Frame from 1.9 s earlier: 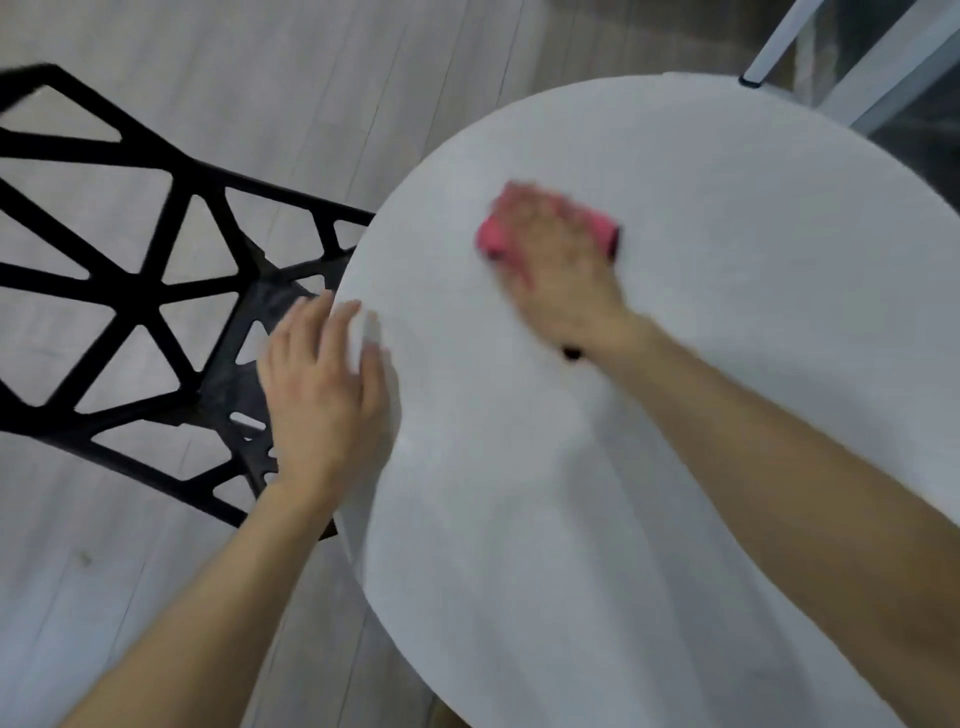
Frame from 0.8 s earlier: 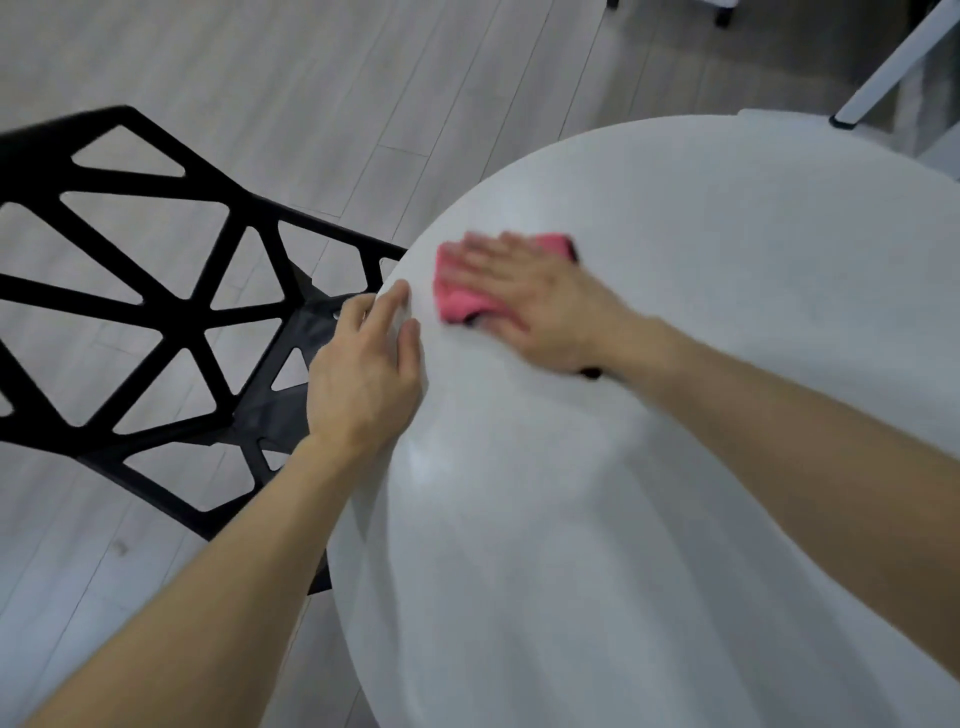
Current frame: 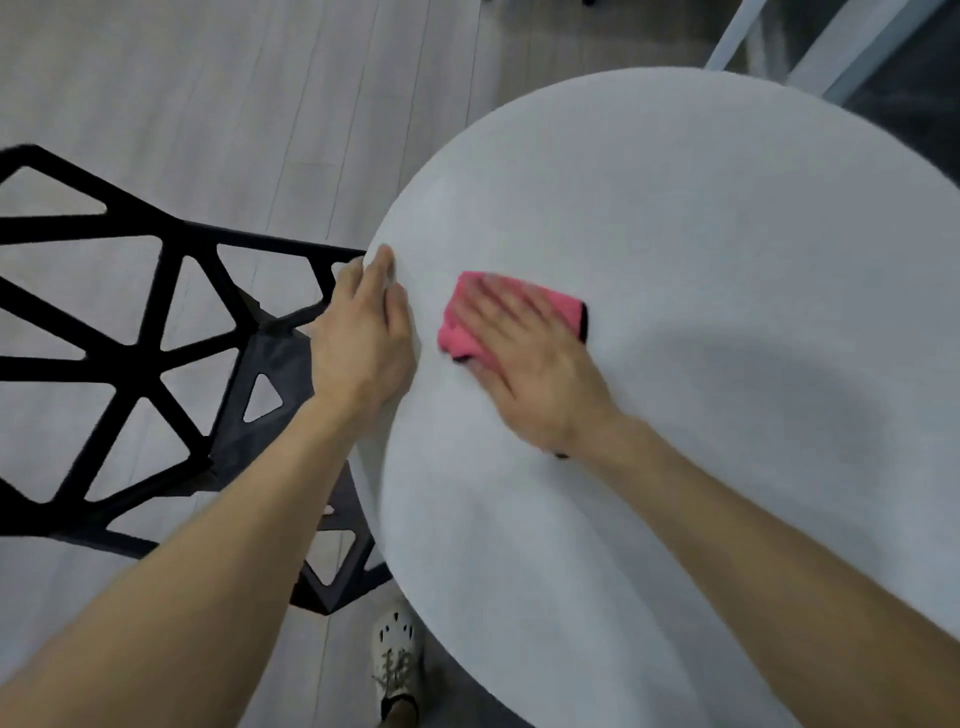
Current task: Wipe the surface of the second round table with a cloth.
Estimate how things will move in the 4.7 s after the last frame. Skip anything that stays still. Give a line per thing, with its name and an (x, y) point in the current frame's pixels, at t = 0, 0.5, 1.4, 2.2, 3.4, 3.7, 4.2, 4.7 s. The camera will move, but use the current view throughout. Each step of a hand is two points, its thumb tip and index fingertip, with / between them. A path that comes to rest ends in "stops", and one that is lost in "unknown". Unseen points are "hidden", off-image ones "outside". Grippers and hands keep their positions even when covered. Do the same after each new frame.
pink cloth with black trim: (510, 321) (547, 426) (748, 707) outside outside hidden hidden hidden
left hand: (389, 285)/(383, 250) (357, 471)/(374, 484) (382, 507)/(403, 509) outside unknown
right hand: (469, 347)/(460, 291) (498, 409)/(535, 358) (692, 695)/(722, 636) outside unknown

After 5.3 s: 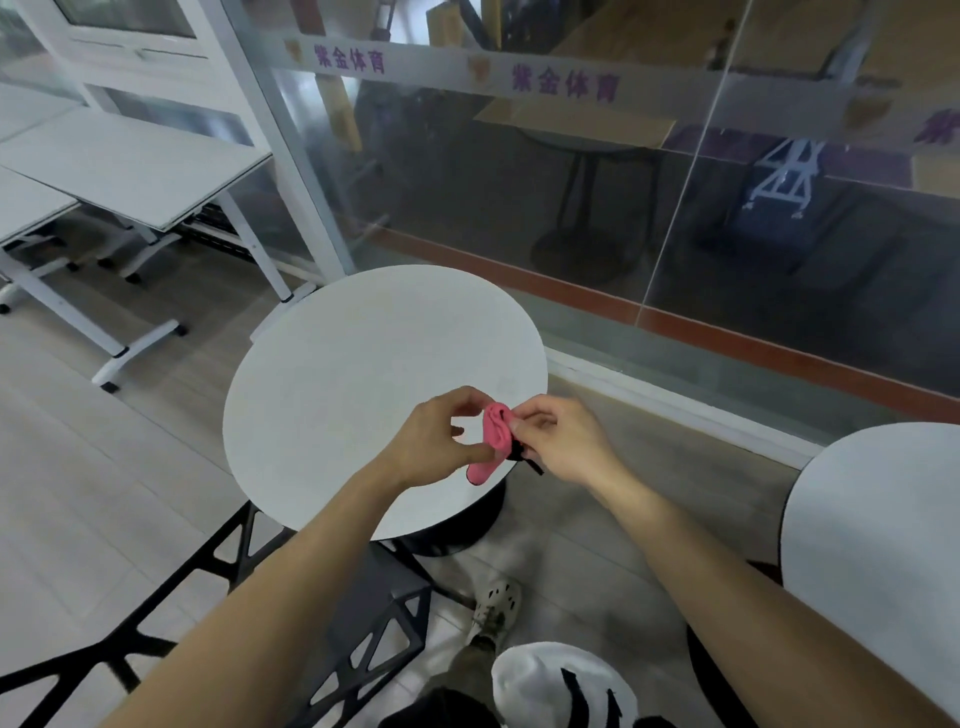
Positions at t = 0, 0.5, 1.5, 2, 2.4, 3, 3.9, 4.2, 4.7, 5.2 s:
pink cloth with black trim: (494, 440) (510, 481) (476, 507) (476, 514) (462, 518) (466, 505) (491, 514) (502, 531) (482, 517) (498, 493)
left hand: (496, 448)/(498, 413) (439, 484)/(451, 446) (393, 526)/(452, 461) stops
right hand: (505, 418)/(508, 422) (526, 466)/(527, 471) (475, 527)/(494, 497) (480, 534)/(492, 518) (458, 505)/(485, 515) (469, 503)/(500, 501) (479, 515)/(494, 511) (513, 534)/(518, 535) (479, 510)/(479, 507) (502, 512)/(508, 506)

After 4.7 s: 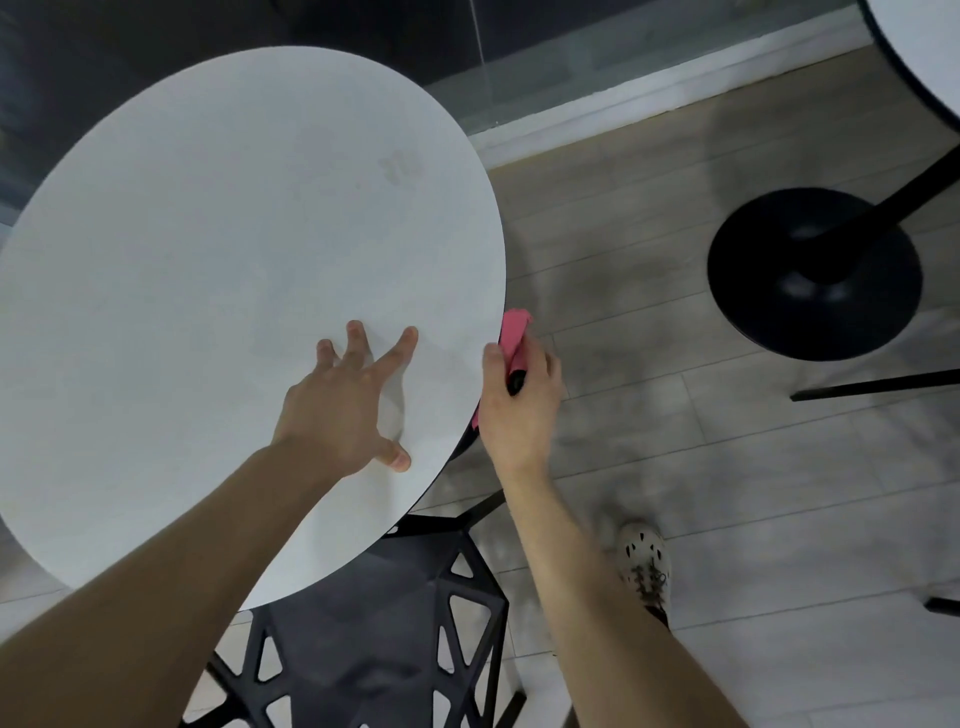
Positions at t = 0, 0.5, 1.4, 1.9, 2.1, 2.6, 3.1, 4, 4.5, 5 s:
pink cloth with black trim: (509, 354) (510, 302) (501, 345) (488, 370) (485, 215) (481, 193) (478, 195) (431, 104) (413, 91) (395, 83)
left hand: (413, 457)/(415, 312) (414, 459)/(416, 313) (416, 458)/(421, 313) (409, 458)/(413, 311) (409, 459)/(413, 309) (410, 459)/(411, 308) (413, 461)/(409, 311) (378, 166)/(367, 141) (380, 175)/(367, 143) (259, 115)/(226, 122)
right hand: (499, 349)/(495, 347) (537, 320)/(537, 306) (491, 340)/(500, 302) (469, 373)/(504, 334) (495, 208)/(487, 192) (484, 204)/(482, 165) (484, 209)/(473, 170) (434, 95)/(427, 77) (416, 93)/(406, 64) (403, 89)/(389, 64)

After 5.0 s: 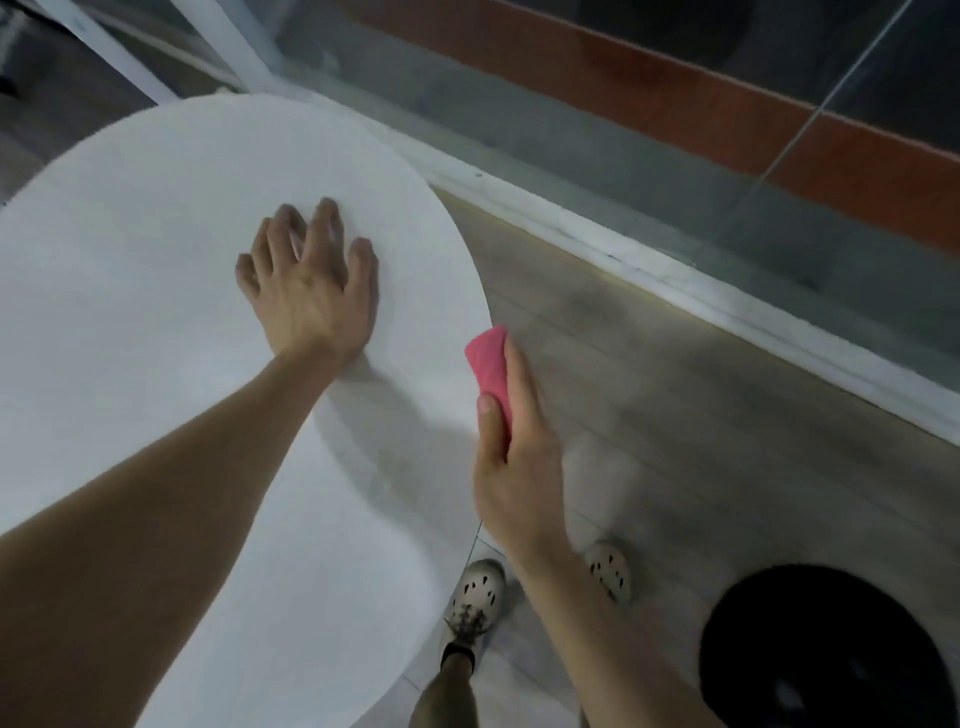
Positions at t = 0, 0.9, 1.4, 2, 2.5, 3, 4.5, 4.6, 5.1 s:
pink cloth with black trim: (490, 369) (368, 139) (367, 138) (289, 103) (199, 99) (96, 134) outside outside outside
left hand: (355, 240)/(328, 208) (358, 241)/(319, 198) (235, 163)/(204, 164) (249, 160)/(212, 164) (83, 175)/(68, 197) (80, 202)/(48, 221) (101, 219)/(54, 234) (104, 220)/(57, 234) (102, 233)/(51, 244)
right hand: (487, 391)/(509, 334) (385, 147)/(361, 108) (377, 153)/(355, 117) (304, 110)/(266, 84) (208, 97)/(174, 90) (105, 125)/(83, 130) outside outside outside

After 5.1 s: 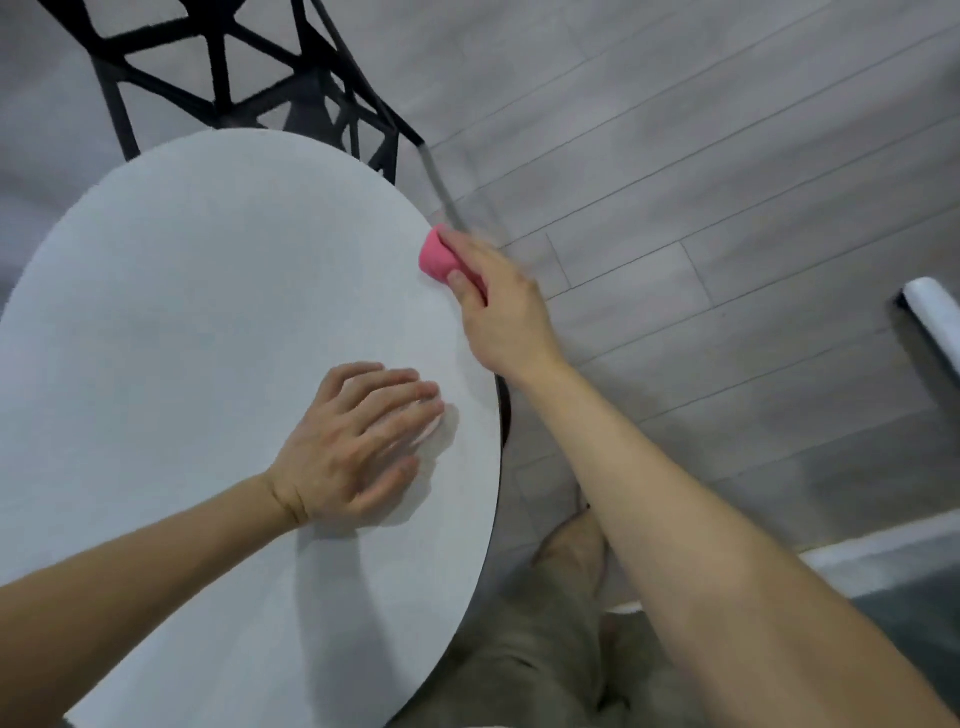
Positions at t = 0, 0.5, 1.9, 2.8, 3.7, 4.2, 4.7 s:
pink cloth with black trim: (444, 260) (361, 170) (268, 127) (117, 160) (25, 269) (179, 112) outside
left hand: (415, 443)/(434, 385) (299, 218)/(265, 193) (292, 238)/(267, 218) (130, 220)/(88, 246) (138, 220)/(100, 249) (138, 226)/(101, 253) outside
right hand: (455, 271)/(442, 221) (378, 169)/(353, 133) (272, 129)/(237, 116) (118, 156)/(89, 166) (24, 255)/(6, 280) (186, 105)/(163, 132) outside

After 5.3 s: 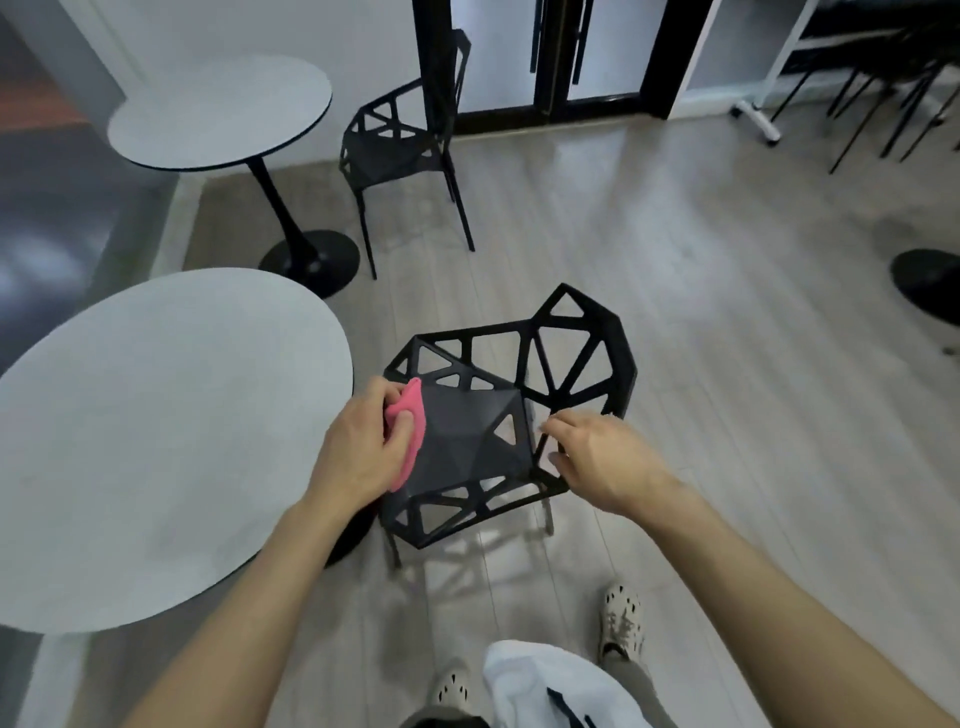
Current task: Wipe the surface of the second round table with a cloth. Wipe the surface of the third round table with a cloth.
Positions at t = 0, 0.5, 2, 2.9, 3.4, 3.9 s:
pink cloth with black trim: (405, 431) (604, 346) (461, 138) (274, 63) (267, 48) (232, 77)
left hand: (402, 411)/(399, 411) (601, 319)/(581, 305) (441, 131)/(441, 126) (261, 61)/(270, 59) (238, 69)/(234, 73) (202, 91)/(203, 97)
right hand: (555, 447)/(548, 431) (733, 343)/(720, 338) (488, 103)/(481, 109) (281, 57)/(275, 61) (268, 46)/(280, 52) (241, 70)/(247, 80)

